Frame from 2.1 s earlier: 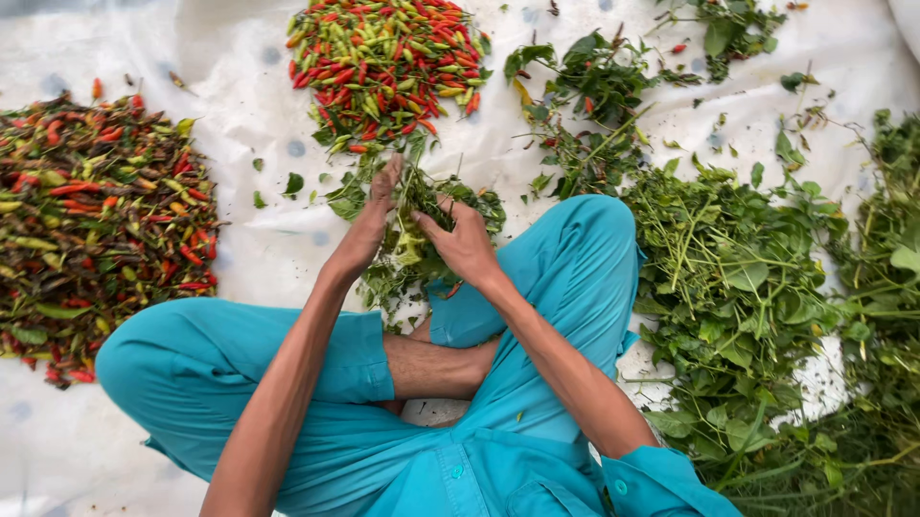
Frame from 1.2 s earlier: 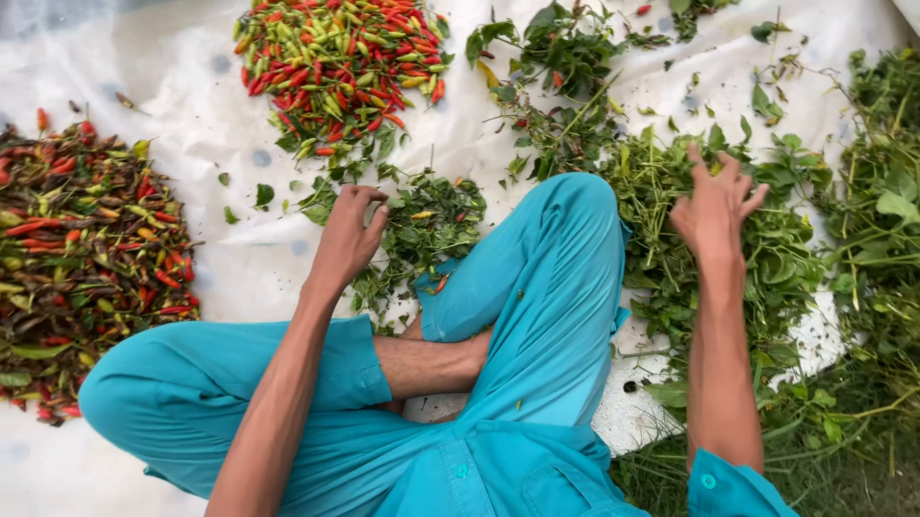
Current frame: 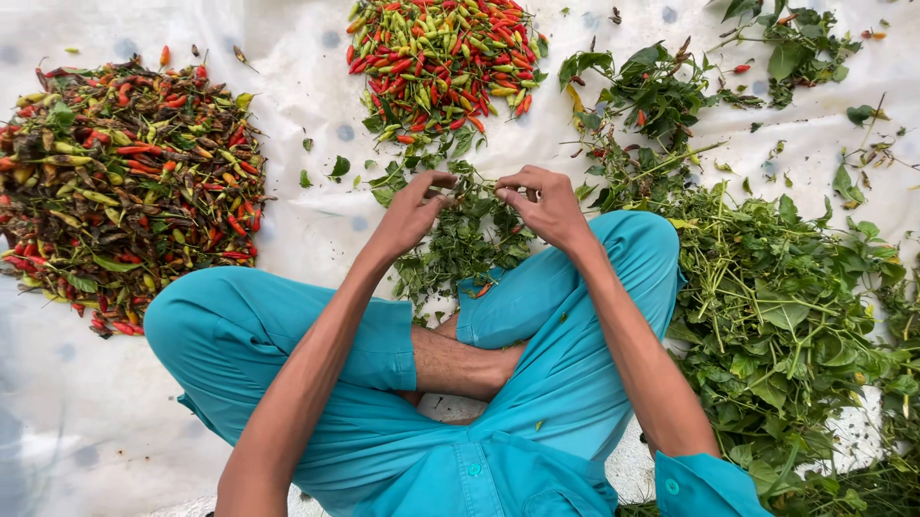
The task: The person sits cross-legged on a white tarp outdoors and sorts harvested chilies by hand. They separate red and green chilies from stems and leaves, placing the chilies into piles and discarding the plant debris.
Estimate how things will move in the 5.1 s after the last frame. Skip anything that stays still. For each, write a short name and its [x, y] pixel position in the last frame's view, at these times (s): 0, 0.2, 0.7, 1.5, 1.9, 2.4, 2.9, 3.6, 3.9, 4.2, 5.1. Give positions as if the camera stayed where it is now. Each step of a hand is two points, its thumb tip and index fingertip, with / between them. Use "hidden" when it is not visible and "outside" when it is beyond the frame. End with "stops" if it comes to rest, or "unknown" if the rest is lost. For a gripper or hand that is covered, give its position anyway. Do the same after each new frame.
thin twig with small leaves: hidden hidden hidden hidden hidden hidden [481, 181] [535, 137] [531, 139] [480, 168] hidden
left hand: [446, 201]/[458, 183] [440, 195]/[464, 193] [443, 194]/[454, 193] [434, 197]/[450, 194] [453, 205]/[460, 202] [448, 192]/[454, 172] [472, 204]/[476, 201] [501, 206]/[495, 202] [506, 192]/[498, 188] [459, 200]/[464, 206] [469, 211]/[478, 203]
right hand: [501, 192]/[496, 186] [491, 197]/[487, 187] [488, 201]/[481, 194] [491, 196]/[486, 189] [484, 199]/[479, 196] [487, 192]/[483, 188] [486, 190]/[482, 186] [549, 168]/[548, 161] [549, 168]/[548, 161] [502, 184]/[499, 176] [485, 203]/[489, 202]

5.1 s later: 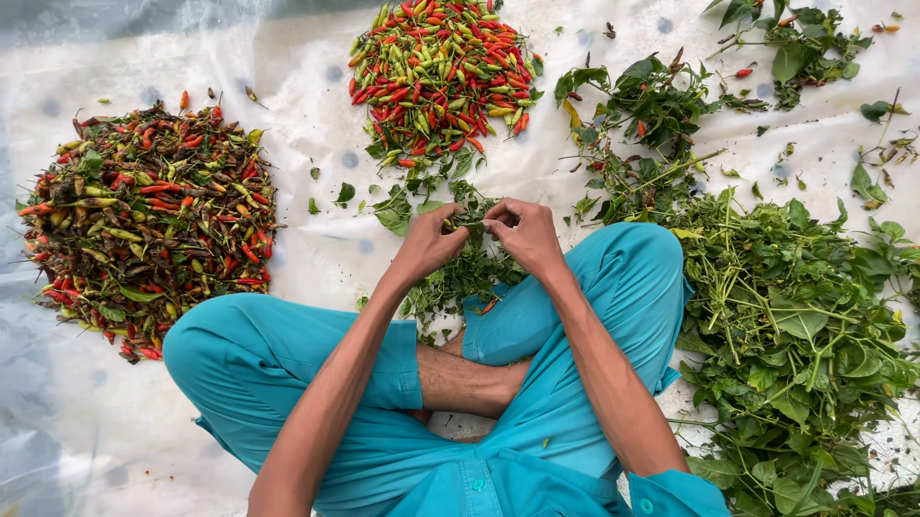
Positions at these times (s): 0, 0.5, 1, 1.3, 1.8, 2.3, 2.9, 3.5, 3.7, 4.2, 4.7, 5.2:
dark green leafy sprig: hidden hidden hidden hidden [471, 209] [466, 202] [467, 203] [468, 202] [470, 203] [495, 205] [537, 179] [530, 186]
left hand: [465, 232]/[474, 223] [447, 215]/[459, 221] [298, 169]/[319, 205] [26, 152]/[51, 167] [399, 197]/[413, 187] [454, 217]/[463, 221] [449, 214]/[469, 223] [446, 216]/[460, 225] [443, 222]/[465, 227] [418, 112]/[433, 114] [433, 196]/[437, 191] [432, 220]/[439, 215]
right hand: [480, 223]/[484, 222] [497, 207]/[498, 207] [488, 211]/[486, 207] [485, 215]/[483, 211] [485, 208]/[486, 205] [483, 211]/[484, 211] [481, 213]/[483, 214] [486, 212]/[487, 212] [487, 212]/[489, 212] [510, 207]/[507, 208] [541, 201]/[535, 190] [510, 257]/[505, 251]

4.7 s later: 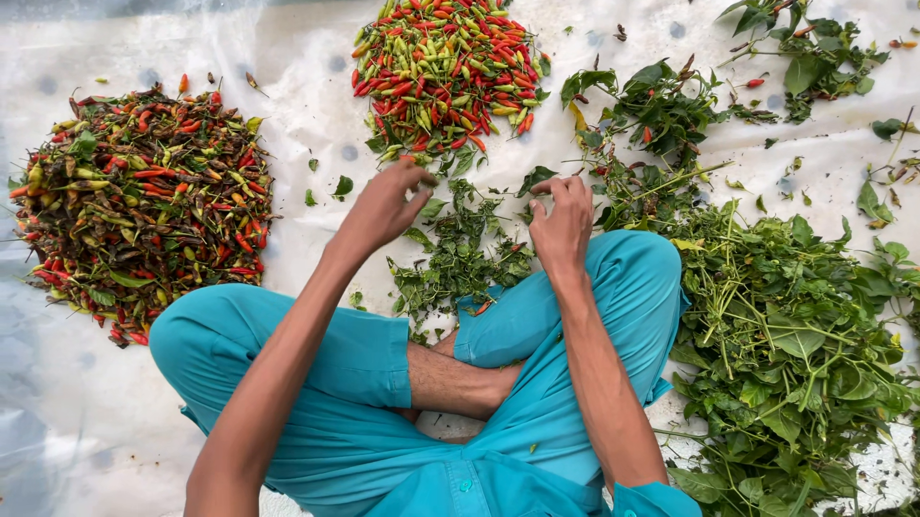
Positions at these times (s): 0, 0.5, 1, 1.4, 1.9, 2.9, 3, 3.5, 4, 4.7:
left hand: [430, 193]/[435, 188] [427, 217]/[435, 212] [461, 249]/[467, 238] [467, 249]/[456, 241] [426, 228]/[422, 223] [346, 215]/[353, 207] [225, 201]/[229, 192] [386, 222]/[387, 211] [411, 231]/[423, 238] [390, 191]/[403, 189]
right hand: [540, 203]/[535, 191] [507, 257]/[502, 251] [468, 236]/[473, 225] [499, 229]/[499, 220] [498, 224]/[497, 219] [484, 227]/[484, 223] [479, 229]/[477, 226] [457, 297]/[446, 260] [475, 237]/[482, 219] [481, 225]/[474, 228]

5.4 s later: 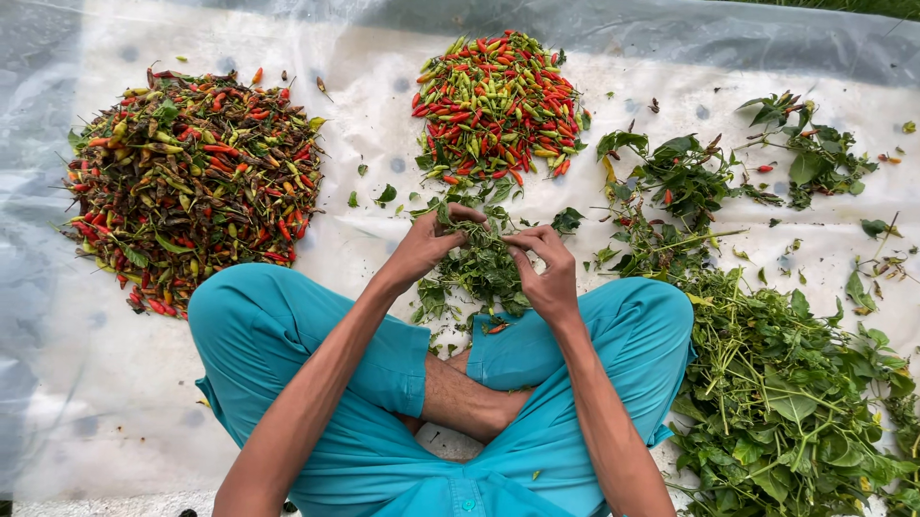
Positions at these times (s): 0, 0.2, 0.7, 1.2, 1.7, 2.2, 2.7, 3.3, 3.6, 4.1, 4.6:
left hand: [471, 234]/[486, 217] [470, 229]/[481, 214] [439, 230]/[459, 216] [470, 254]/[472, 248] [464, 239]/[465, 234] [477, 253]/[478, 252] [478, 305]/[490, 317] [486, 294]/[492, 300] [470, 257]/[480, 257] [315, 199]/[319, 193] [158, 137]/[117, 122]
right hand: [511, 246]/[505, 238] [509, 247]/[503, 241] [504, 252]/[507, 240] [680, 276]/[688, 262] [723, 311]/[726, 301] [509, 324]/[511, 325] [508, 326]/[515, 326] [508, 285]/[510, 296] [528, 254]/[529, 259] [509, 263]/[512, 263] [520, 264]/[520, 266]

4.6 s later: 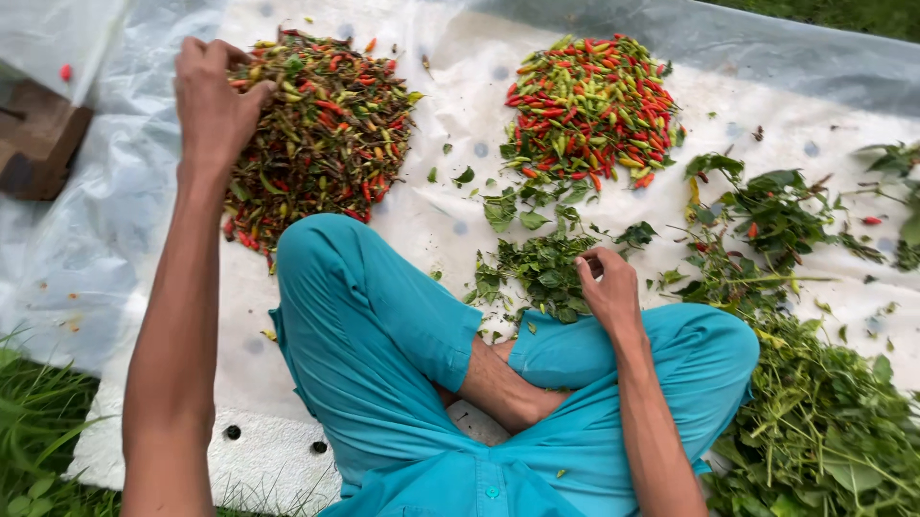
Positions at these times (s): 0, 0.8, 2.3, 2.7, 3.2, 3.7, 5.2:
handful of light green leaves: hidden [549, 229] [553, 207] [553, 213] [567, 213] [831, 340] hidden
left hand: [272, 83]/[242, 65] [530, 239]/[535, 235] [545, 187]/[550, 194] [531, 190]/[530, 191] [575, 221]/[540, 207] [565, 236]/[559, 239] [543, 209]/[545, 210]
right hand: [579, 260]/[579, 263] [559, 297]/[571, 276] [572, 263]/[576, 254] [592, 243]/[595, 239] [561, 245]/[575, 238] [853, 368]/[867, 361] [561, 245]/[562, 241]

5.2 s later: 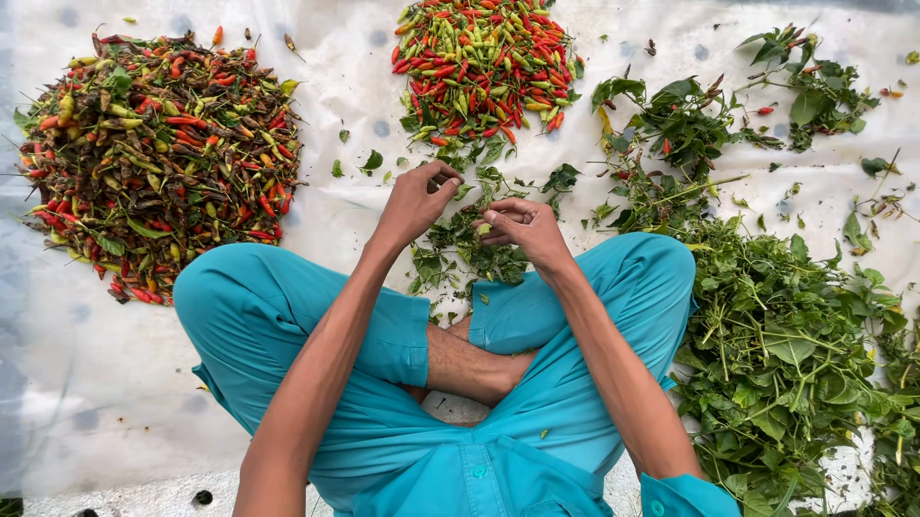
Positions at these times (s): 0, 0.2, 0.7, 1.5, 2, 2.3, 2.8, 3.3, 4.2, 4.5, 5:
left hand: [458, 181]/[463, 181] [456, 189]/[468, 184] [473, 230]/[488, 230] [454, 191]/[464, 196] [443, 189]/[450, 187] [446, 191]/[452, 189] [465, 231]/[482, 216] [477, 230]/[482, 232] [475, 230]/[471, 234] [464, 219]/[471, 223] [508, 220]/[503, 221]
right hand: [485, 215]/[486, 210] [486, 213]/[484, 210] [510, 195]/[508, 193] [784, 276]/[813, 267] [487, 260]/[487, 253] [464, 272]/[481, 259] [481, 236]/[483, 237] [487, 223]/[489, 227] [482, 219]/[488, 231] [485, 210]/[489, 223] [510, 198]/[504, 211]

